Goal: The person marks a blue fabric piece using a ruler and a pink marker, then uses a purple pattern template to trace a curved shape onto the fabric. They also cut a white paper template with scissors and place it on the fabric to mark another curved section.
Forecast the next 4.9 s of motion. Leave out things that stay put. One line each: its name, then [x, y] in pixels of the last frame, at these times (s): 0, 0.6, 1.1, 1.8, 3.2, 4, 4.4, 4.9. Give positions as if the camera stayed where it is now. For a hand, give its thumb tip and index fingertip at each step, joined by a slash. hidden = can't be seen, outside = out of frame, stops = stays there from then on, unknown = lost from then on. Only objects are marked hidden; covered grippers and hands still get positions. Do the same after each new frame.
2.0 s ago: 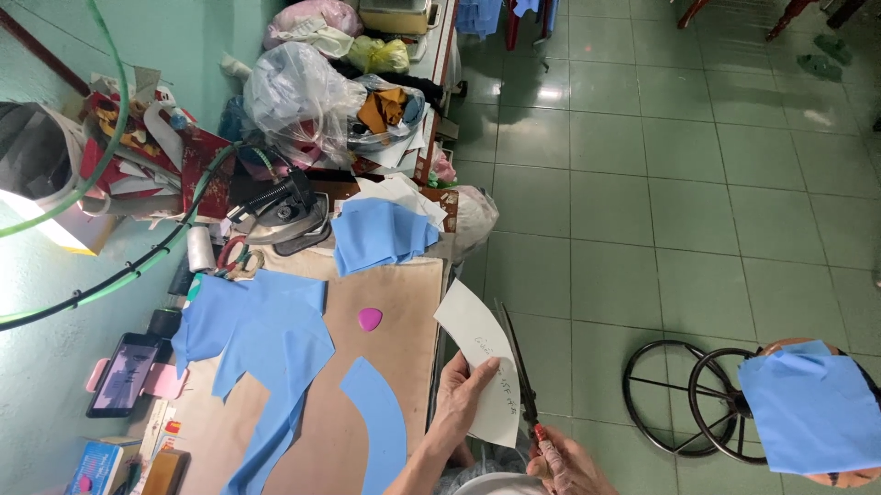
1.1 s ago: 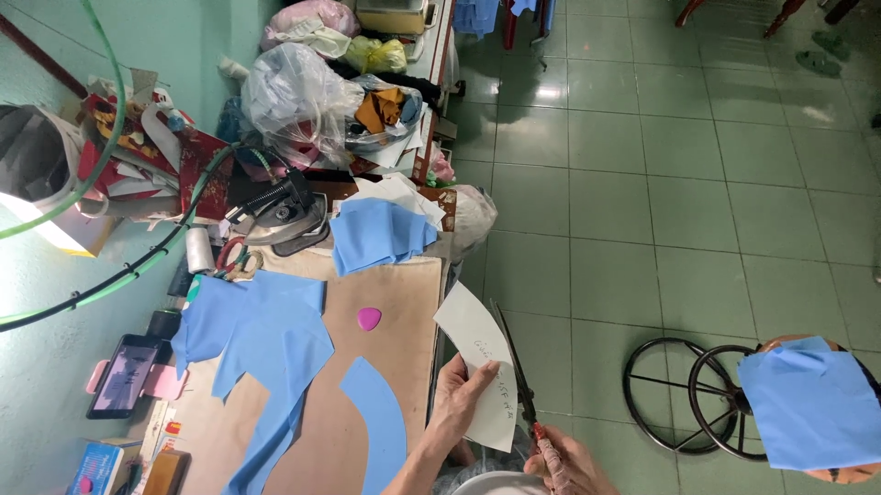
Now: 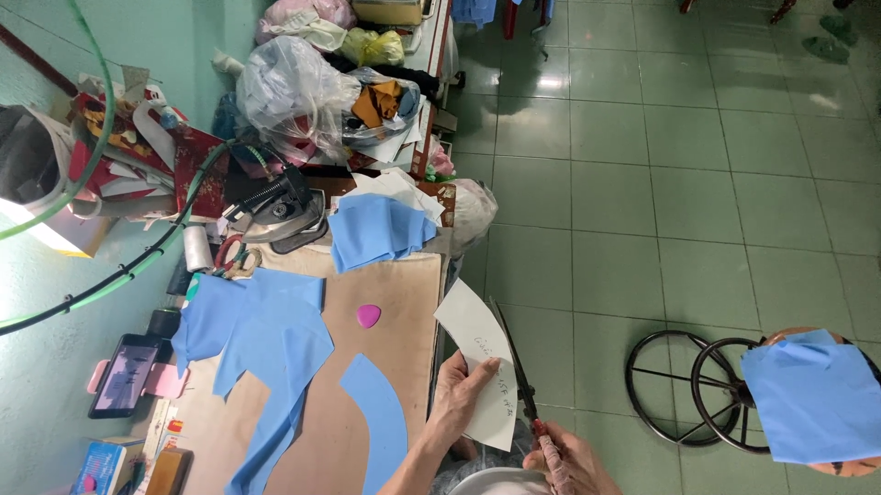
curved white and purple paper template: [487, 360] [487, 360] [488, 364] [488, 366] [484, 376] stops
left hand: [496, 360]/[491, 360] [495, 362]/[486, 365] [495, 366]/[491, 367] [497, 370]/[495, 370] [488, 356]/[476, 369] [487, 362]/[490, 358] [491, 358]/[482, 371] [490, 359]/[470, 377]
right hand: [543, 425]/[530, 449] [545, 424]/[533, 455] [550, 427]/[533, 435] [538, 426]/[527, 463] [538, 428]/[525, 465] [538, 429]/[524, 461] [535, 433]/[524, 450] [533, 430]/[524, 465]

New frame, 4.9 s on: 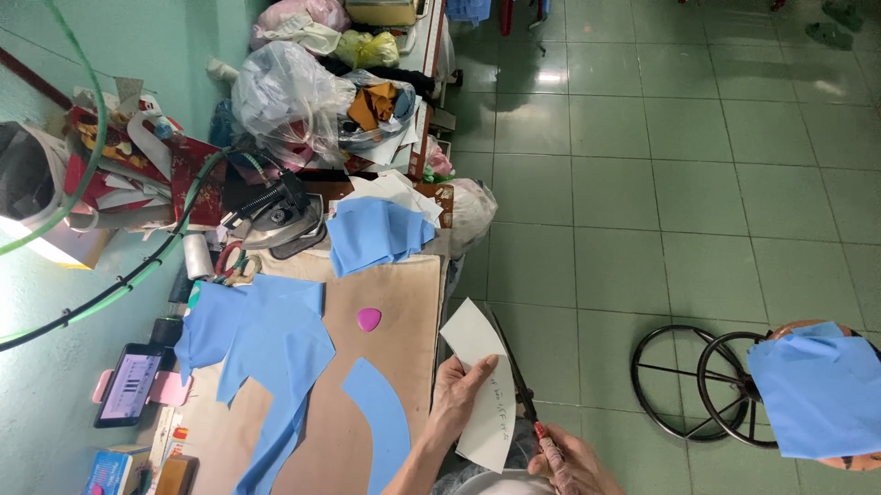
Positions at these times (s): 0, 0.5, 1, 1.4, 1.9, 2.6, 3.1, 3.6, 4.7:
left hand: [493, 359]/[473, 377] [493, 360]/[484, 373] [495, 366]/[494, 366] [499, 367]/[496, 374] stops
right hand: [538, 429]/[530, 466] [539, 430]/[532, 469] [548, 428]/[539, 456] [550, 429]/[535, 458] [544, 431]/[532, 454] [534, 433]/[532, 469] [539, 433]/[533, 466] [551, 428]/[535, 462] [554, 426]/[530, 441]

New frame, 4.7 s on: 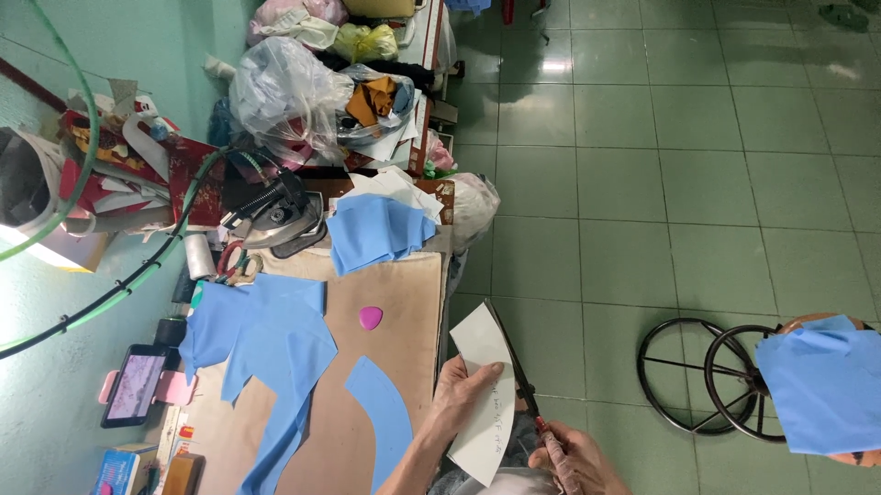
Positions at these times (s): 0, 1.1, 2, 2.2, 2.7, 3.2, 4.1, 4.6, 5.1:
curved white and purple paper template: [490, 391] [492, 400] [462, 374] [447, 380] [446, 386] outside outside outside outside
large tailor scissors with wrapped handles: [531, 400] [532, 400] [541, 386] [542, 367] [479, 365] [413, 364] [211, 483] stops
curved blue fabric strip: [394, 429] [394, 429] [394, 429] [394, 429] [394, 429] [394, 429] [394, 429] [394, 429] outside
left hand: [501, 368]/[500, 372] [505, 376]/[499, 386] [456, 338]/[477, 349] [442, 347]/[464, 352] [455, 375]/[460, 357] outside outside outside outside
right hand: [557, 421]/[533, 436] [548, 428]/[534, 428] [553, 418]/[546, 431] [561, 401]/[550, 410] unknown

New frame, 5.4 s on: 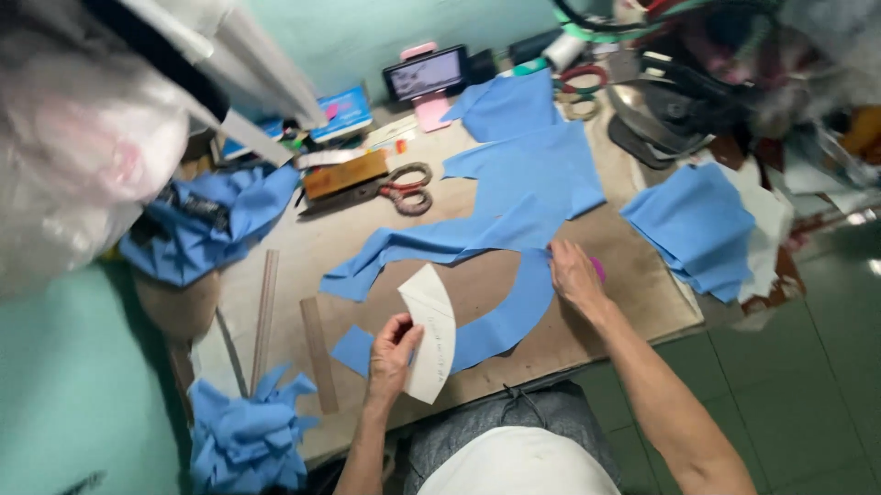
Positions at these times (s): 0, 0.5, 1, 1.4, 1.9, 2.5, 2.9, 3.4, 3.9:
curved white and purple paper template: [434, 331] [487, 365] [514, 360] [498, 327] [503, 327] [507, 322] [509, 317] [516, 315] [517, 314]
pink tailor's chalk: [596, 269] [586, 270] [600, 340] [518, 363] [527, 356] [525, 357] [526, 358] [528, 359] [562, 360]
left hand: [421, 327]/[419, 317] [489, 354]/[495, 342] [516, 346]/[515, 344] [496, 325]/[484, 307] [498, 348]/[532, 312] [499, 337]/[534, 303] [503, 328]/[537, 296] [506, 336]/[541, 296] [509, 335]/[542, 295]
right hand: [551, 262]/[551, 252] [580, 270]/[598, 266] [609, 318]/[608, 328] [504, 358]/[510, 360] [519, 347]/[534, 334] [522, 350]/[538, 331] [518, 350]/[538, 332] [522, 349]/[542, 331] [561, 350]/[557, 352]

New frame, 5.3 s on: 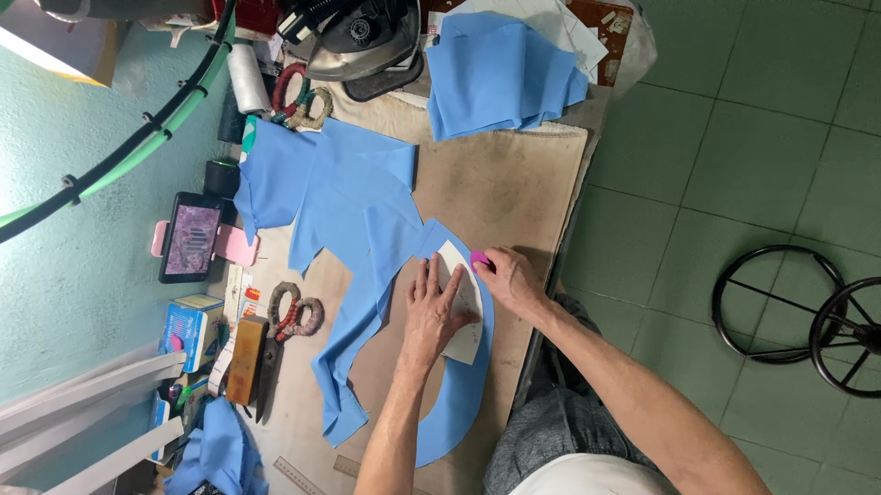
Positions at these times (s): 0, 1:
pink tailor's chalk: [480, 260] [486, 277]
right hand: [479, 264]/[486, 272] [483, 284]/[490, 296]

